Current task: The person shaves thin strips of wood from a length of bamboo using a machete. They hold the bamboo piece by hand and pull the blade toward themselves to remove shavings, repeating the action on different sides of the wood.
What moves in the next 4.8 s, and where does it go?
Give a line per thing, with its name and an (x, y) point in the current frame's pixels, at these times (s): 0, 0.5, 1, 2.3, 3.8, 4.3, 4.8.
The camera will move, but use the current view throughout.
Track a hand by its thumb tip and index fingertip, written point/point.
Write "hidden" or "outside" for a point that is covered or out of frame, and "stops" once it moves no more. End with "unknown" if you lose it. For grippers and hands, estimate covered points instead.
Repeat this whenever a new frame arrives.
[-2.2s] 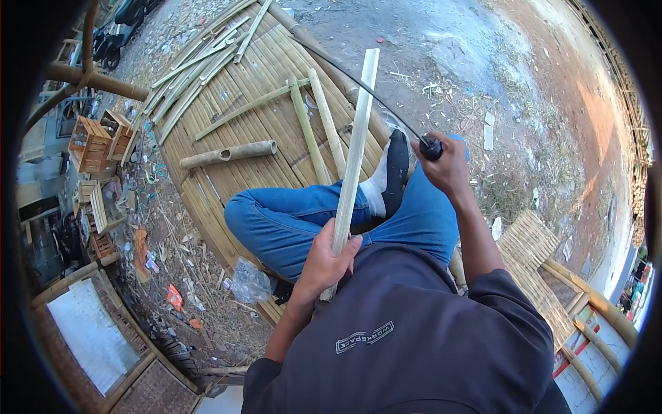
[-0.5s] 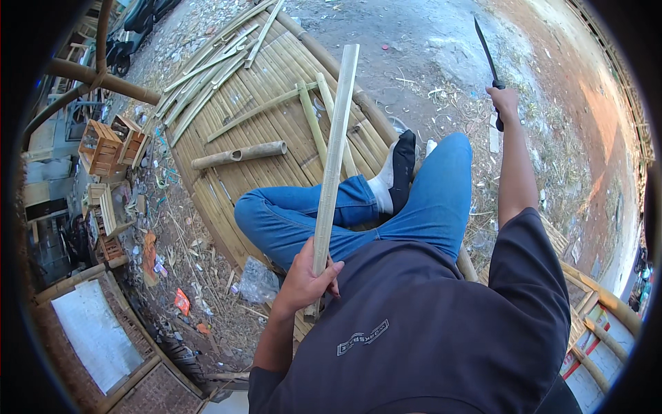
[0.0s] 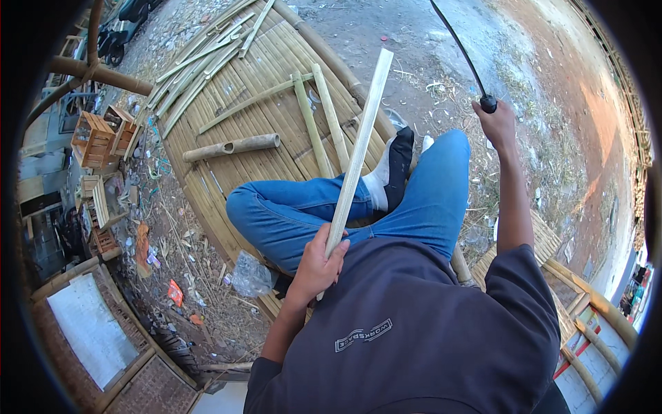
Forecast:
machete with black handle: (468, 57) (345, 143) (338, 152) (505, 64) (404, 82) (493, 62) (327, 169)
long pale bamboo strip: (356, 166) (373, 152) (384, 150) (371, 161) (386, 165) (370, 160) (364, 162)
left hand: (348, 244)/(346, 240) (355, 234)/(352, 237) (358, 233)/(354, 232) (350, 250)/(349, 249) (358, 246)/(356, 244) (351, 242)/(349, 242) (348, 242)/(351, 252)
right hand: (473, 102)/(483, 111) (421, 160)/(421, 152) (422, 171)/(424, 162) (524, 93)/(532, 90) (465, 111)/(466, 104) (503, 104)/(513, 105) (401, 186)/(404, 178)

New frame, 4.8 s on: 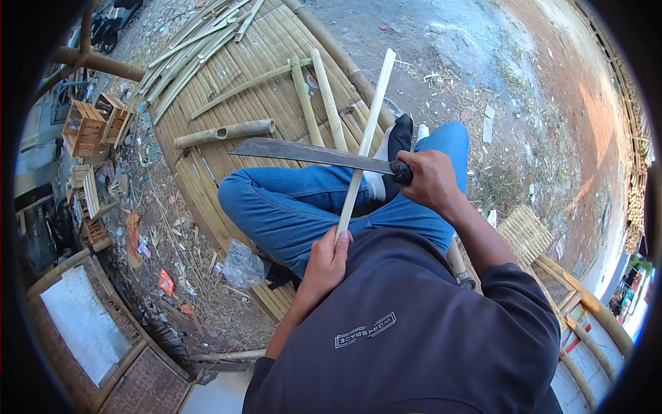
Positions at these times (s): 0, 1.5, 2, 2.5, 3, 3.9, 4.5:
machete with black handle: (326, 156) (473, 51) (297, 153) (309, 172) (362, 81) (354, 124) (341, 135)
long pale bamboo strip: (364, 150) (350, 147) (346, 146) (358, 153) (367, 163) (385, 157) (380, 159)
left hand: (346, 233)/(348, 242) (337, 234)/(347, 238) (355, 232)/(339, 237) (356, 250)/(346, 248) (357, 260)/(351, 249) (365, 241)/(352, 240) (360, 244)/(353, 238)
right hand: (401, 176)/(405, 168) (491, 96)/(500, 100) (382, 173)/(384, 166) (388, 172)/(396, 168) (432, 121)/(436, 115) (424, 158)/(428, 156) (419, 148)/(427, 148)

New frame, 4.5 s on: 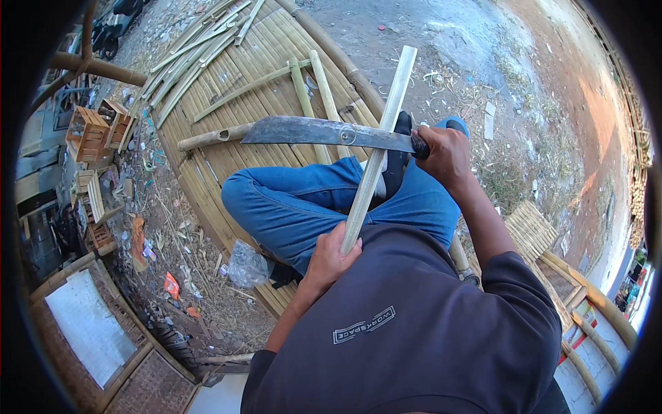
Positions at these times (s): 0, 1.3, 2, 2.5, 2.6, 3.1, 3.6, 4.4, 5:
machete with black handle: (339, 134) (341, 121) (318, 155) (325, 152) (327, 149) (370, 93) (497, 32) (368, 79) (307, 180)
long pale bamboo strip: (378, 155) (365, 151) (377, 153) (371, 158) (373, 157) (383, 160) (389, 149) (353, 155) (366, 144)
left hand: (360, 240)/(353, 234) (352, 238)/(348, 224) (358, 236)/(355, 224) (356, 239)/(354, 230) (356, 241)/(354, 230) (357, 250)/(354, 234) (355, 266)/(354, 249) (347, 239)/(337, 228) (341, 235)/(350, 237)
right hand: (416, 143)/(424, 143) (403, 159)/(410, 155) (401, 169)/(404, 162) (401, 166)/(406, 157) (403, 162)/(409, 153) (437, 121)/(445, 115) (505, 71)/(512, 78) (425, 129)/(434, 128) (397, 188)/(396, 172)

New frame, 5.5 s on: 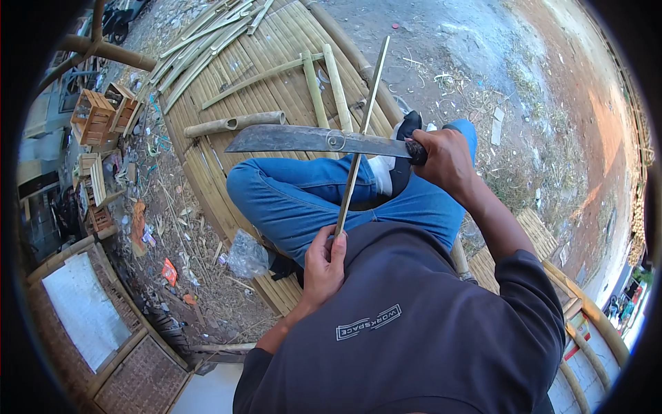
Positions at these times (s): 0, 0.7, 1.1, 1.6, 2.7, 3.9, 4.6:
machete with black handle: (333, 141) (478, 48) (333, 132) (314, 183) (327, 174) (310, 180) (322, 174)
long pale bamboo strip: (361, 143) (382, 139) (384, 143) (384, 142) (386, 138) (373, 142) (373, 142)
left hand: (342, 235)/(346, 232) (349, 232)/(358, 233) (355, 226)/(361, 227) (356, 229)/(359, 222) (355, 231)/(354, 219) (344, 225)/(359, 230) (350, 229)/(358, 230)
right hand: (415, 160)/(421, 148) (480, 95)/(491, 106) (410, 166)/(418, 163) (401, 194)/(402, 188) (407, 173)/(412, 159) (395, 195)/(397, 184) (401, 170)/(407, 162)

